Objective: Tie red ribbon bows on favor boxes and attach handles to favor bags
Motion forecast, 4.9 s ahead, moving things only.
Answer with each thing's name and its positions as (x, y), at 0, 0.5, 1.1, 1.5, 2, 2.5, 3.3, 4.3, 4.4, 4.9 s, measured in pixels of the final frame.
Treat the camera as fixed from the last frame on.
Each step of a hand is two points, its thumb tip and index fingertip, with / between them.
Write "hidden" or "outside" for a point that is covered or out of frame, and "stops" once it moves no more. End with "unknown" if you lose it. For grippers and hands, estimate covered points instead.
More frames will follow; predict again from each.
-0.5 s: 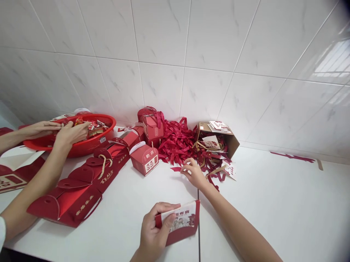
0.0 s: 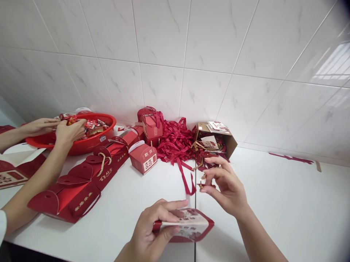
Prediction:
red and white illustrated favor bag: (187, 224) (201, 228) (188, 222) (185, 211) (186, 214) (186, 214) (178, 210) (185, 214) (186, 214) (183, 214)
red ribbon handle: (203, 186) (202, 206) (209, 193) (200, 184) (205, 188) (201, 191) (190, 192) (207, 219) (207, 215) (205, 215)
left hand: (173, 226)/(174, 226) (187, 234)/(188, 232) (180, 204)/(177, 206) (181, 188)/(180, 188) (182, 198)/(184, 197) (187, 202)/(181, 202) (172, 196)/(165, 202) (190, 229)/(183, 232) (190, 227)/(182, 232) (192, 223)/(183, 230)
right hand: (202, 187)/(203, 174) (210, 202)/(200, 215) (217, 194)/(210, 200) (190, 194)/(186, 200) (196, 193)/(188, 202) (189, 195)/(192, 189) (194, 199)/(191, 192) (201, 207)/(191, 207) (201, 209)/(190, 210) (197, 213)/(189, 215)

